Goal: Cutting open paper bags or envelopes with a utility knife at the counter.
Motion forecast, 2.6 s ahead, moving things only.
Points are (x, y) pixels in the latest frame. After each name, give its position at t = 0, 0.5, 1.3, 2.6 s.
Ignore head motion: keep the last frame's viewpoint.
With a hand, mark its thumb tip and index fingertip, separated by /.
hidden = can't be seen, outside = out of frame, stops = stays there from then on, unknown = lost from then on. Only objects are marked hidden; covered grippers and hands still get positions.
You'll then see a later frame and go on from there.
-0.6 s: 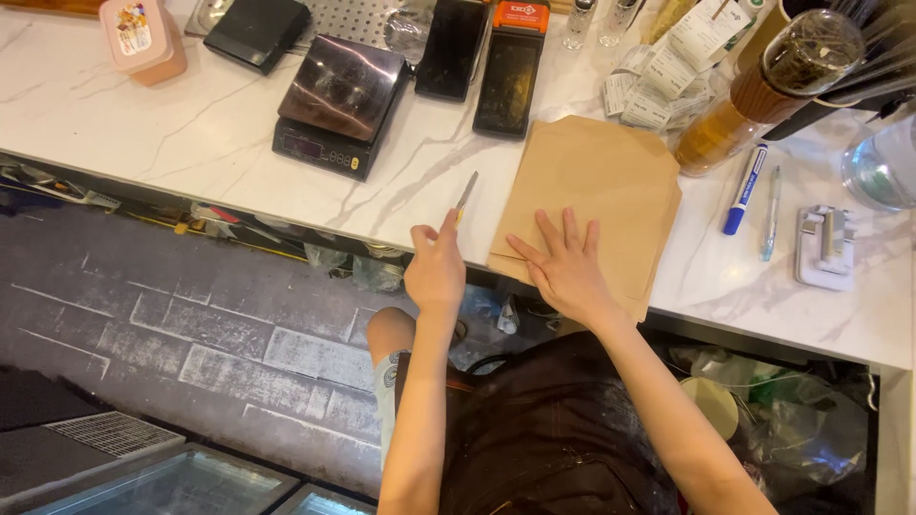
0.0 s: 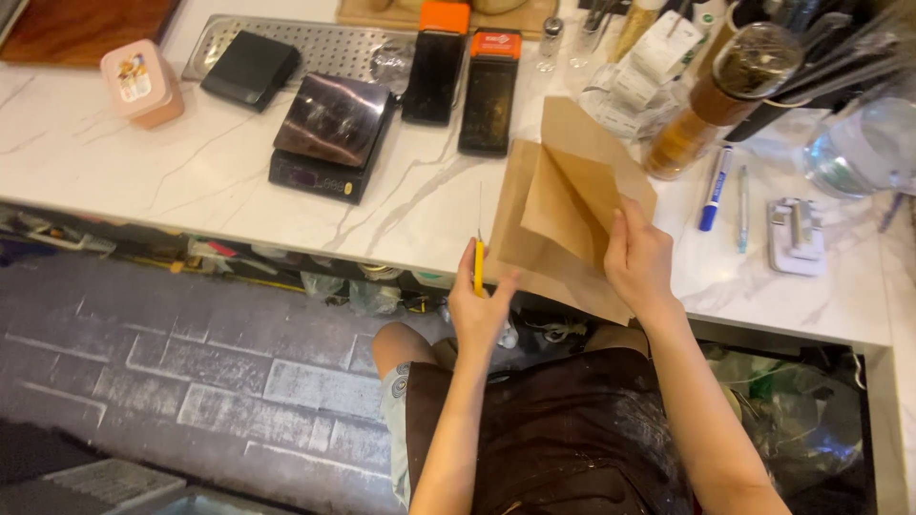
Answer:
yellow utility knife: (479, 255) (503, 169) (721, 154) (660, 259)
brown paper bag: (584, 189) (637, 222) (768, 227) outside
left hand: (520, 272)/(473, 240) (553, 198)/(547, 192) (757, 168)/(779, 178) (684, 293)/(698, 297)
right hand: (612, 216)/(608, 202) (764, 200)/(735, 190) (818, 261)/(797, 244) outside

